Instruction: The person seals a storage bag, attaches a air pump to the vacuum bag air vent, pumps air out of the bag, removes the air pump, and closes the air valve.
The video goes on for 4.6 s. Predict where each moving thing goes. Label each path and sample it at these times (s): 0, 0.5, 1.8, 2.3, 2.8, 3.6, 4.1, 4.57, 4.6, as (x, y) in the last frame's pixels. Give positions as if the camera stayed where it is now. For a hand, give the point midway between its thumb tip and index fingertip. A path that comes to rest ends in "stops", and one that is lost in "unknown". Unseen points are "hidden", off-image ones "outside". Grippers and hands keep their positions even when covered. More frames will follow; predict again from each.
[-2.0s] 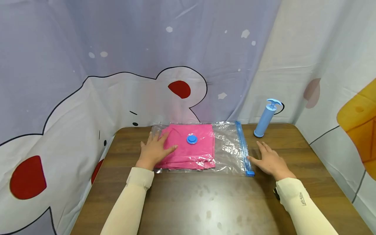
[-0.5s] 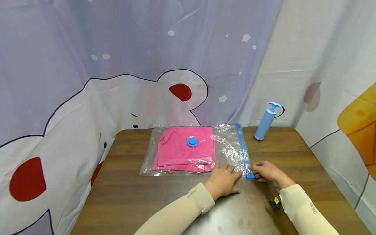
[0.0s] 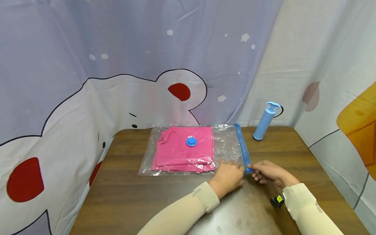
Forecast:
small blue zipper slider: (250, 170) (249, 164) (248, 162) (244, 156) (243, 156) (241, 151) (242, 146) stops
left hand: (239, 174) (240, 165) (241, 168) (240, 172) (236, 170) (233, 173) (233, 174) stops
right hand: (246, 169) (245, 164) (241, 159) (240, 158) (237, 158) (238, 153) (237, 148) stops

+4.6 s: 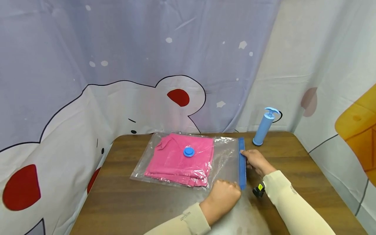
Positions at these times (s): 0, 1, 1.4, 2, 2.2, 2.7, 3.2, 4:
small blue zipper slider: (242, 152) (242, 148) (242, 147) (239, 139) (240, 137) (237, 134) stops
left hand: (232, 186) (229, 191) (224, 191) (225, 195) (225, 197) (226, 192) (229, 184) (164, 146)
right hand: (238, 154) (238, 149) (237, 148) (237, 143) (237, 140) (237, 147) (239, 152) (233, 147)

